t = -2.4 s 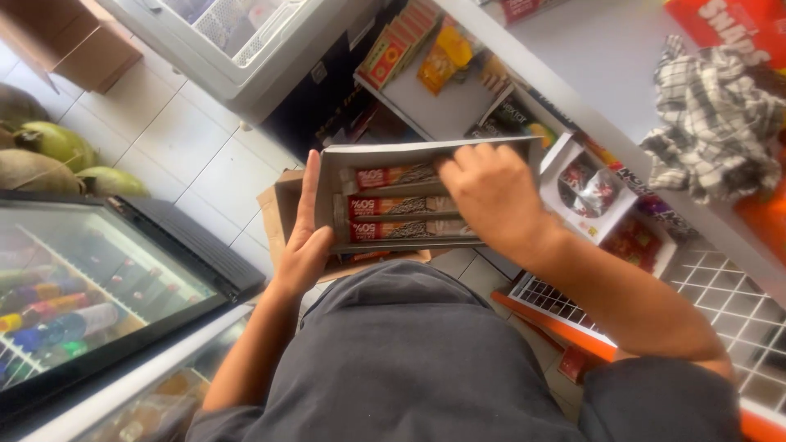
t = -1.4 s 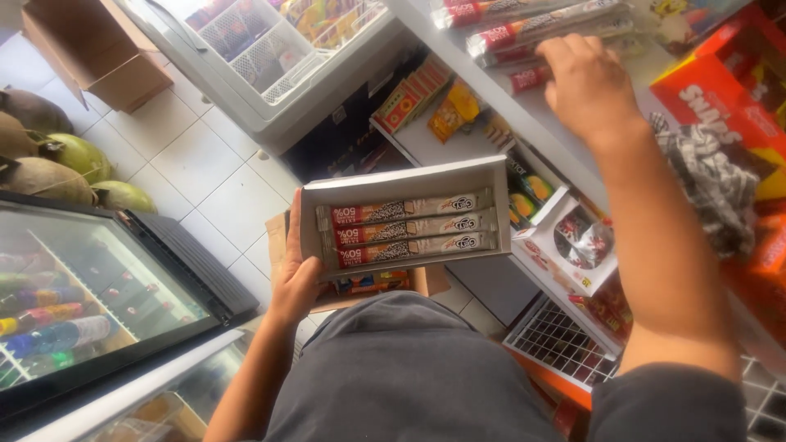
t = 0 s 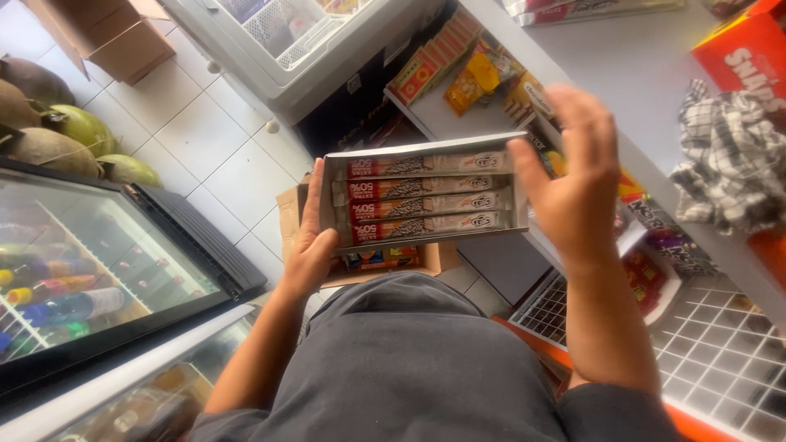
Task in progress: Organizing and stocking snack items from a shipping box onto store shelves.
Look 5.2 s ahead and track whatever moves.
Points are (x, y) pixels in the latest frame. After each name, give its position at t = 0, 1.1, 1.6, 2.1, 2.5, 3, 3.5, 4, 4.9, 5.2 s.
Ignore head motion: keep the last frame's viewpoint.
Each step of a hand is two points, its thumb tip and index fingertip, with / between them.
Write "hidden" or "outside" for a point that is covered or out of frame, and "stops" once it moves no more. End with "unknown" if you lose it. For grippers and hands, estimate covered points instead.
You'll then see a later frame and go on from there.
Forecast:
white cardboard wafer box: (424, 196) (436, 212) (411, 193) (413, 187) (413, 187) (414, 190) (406, 176) (411, 186) (399, 179) (419, 184)
red and white wafer stick packet: (424, 187) (433, 202) (414, 187) (404, 180) (395, 180) (408, 180) (407, 170) (414, 179) (393, 173) (401, 179)
red and white wafer stick packet: (426, 165) (434, 180) (411, 165) (400, 158) (395, 156) (408, 158) (404, 146) (413, 157) (387, 151) (402, 157)
red and white wafer stick packet: hidden hidden outside (566, 21) (412, 211) (409, 226) (416, 214) (415, 221) (401, 215) (413, 223)
red and white wafer stick packet: hidden hidden hidden hidden hidden hidden hidden hidden (562, 57) (421, 197)
left hand: (333, 239)/(317, 163) (337, 242)/(332, 164) (326, 243)/(304, 166) (325, 245)/(302, 165) (328, 244)/(302, 158) (324, 239)/(307, 153) (320, 232)/(291, 150) (320, 232)/(299, 153) (310, 240)/(281, 157) (329, 241)/(308, 156)
right hand: (501, 145)/(521, 112) (495, 183)/(542, 127) (621, 8)/outside (605, 75)/(597, 48) (418, 201)/(412, 190) (422, 221)/(408, 208) (518, 191)/(545, 128) (501, 209)/(535, 134) (579, 91)/(573, 53) (428, 193)/(415, 177)

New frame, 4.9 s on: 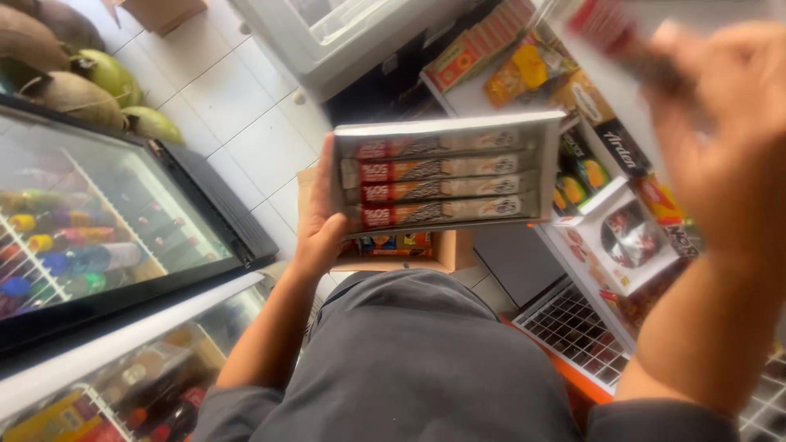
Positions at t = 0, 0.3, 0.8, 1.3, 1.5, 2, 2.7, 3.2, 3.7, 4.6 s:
white cardboard wafer box: (445, 174) (466, 182) (438, 175) (453, 189) (452, 190) (434, 190) (437, 183) (453, 194) (420, 180) (421, 188)
red and white wafer stick packet: (440, 167) (448, 174) (433, 169) (453, 183) (451, 182) (437, 183) (437, 179) hidden hidden hidden
red and white wafer stick packet: (437, 144) (452, 152) (434, 146) (457, 160) (456, 159) (439, 161) (435, 155) (432, 165) (420, 151) (426, 158)
red and white wafer stick packet: (442, 211) (454, 221) (435, 212) (447, 225) (445, 225) (434, 227) (440, 222) (439, 231) (421, 220) (418, 229)
red and white wafer stick packet: (657, 68) (470, 197) (439, 191) (451, 204) (449, 203) (435, 206) (439, 201) (437, 211) (421, 200) (421, 208)
red and white wafer stick packet: hidden hidden hidden hidden hidden hidden (680, 30) (433, 187) (420, 175) (423, 181)
left hand: (345, 224)/(328, 137) (365, 228)/(354, 139) (340, 223)/(327, 134) (351, 220)/(347, 130) (353, 209)/(355, 140) (344, 208)/(348, 153) (344, 217)/(337, 157) (354, 221)/(345, 156) (325, 209)/(322, 151) (326, 204)/(340, 160)
right hand: (668, 108)/(673, 66) (478, 194)/(466, 176) (538, 174)/(568, 130) (534, 211)/(573, 153) (531, 211)/(579, 153) (565, 184)/(610, 121) (686, 69)/(696, 45) (441, 192)/(438, 179) (544, 183)/(582, 115) (570, 177)/(598, 119)

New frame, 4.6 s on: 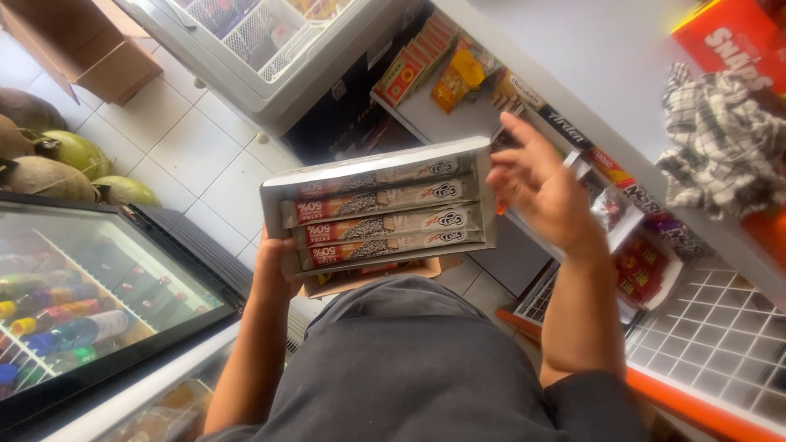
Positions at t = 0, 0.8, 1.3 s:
white cardboard wafer box: (381, 207) (378, 189) (410, 196)
red and white wafer stick packet: (378, 178) (365, 162) hidden
red and white wafer stick packet: (387, 247) (393, 224) (408, 233)
red and white wafer stick packet: (384, 226) (385, 206) (402, 214)
red and white wafer stick packet: (381, 200) (374, 185) (358, 208)
red and white wafer stick packet: hidden outside (387, 194)
left hand: (291, 244)/(297, 199) (302, 249)/(276, 196) (325, 243)/(306, 183)
right hand: (501, 171)/(516, 111) (570, 20)/outside (431, 203)/(420, 182)

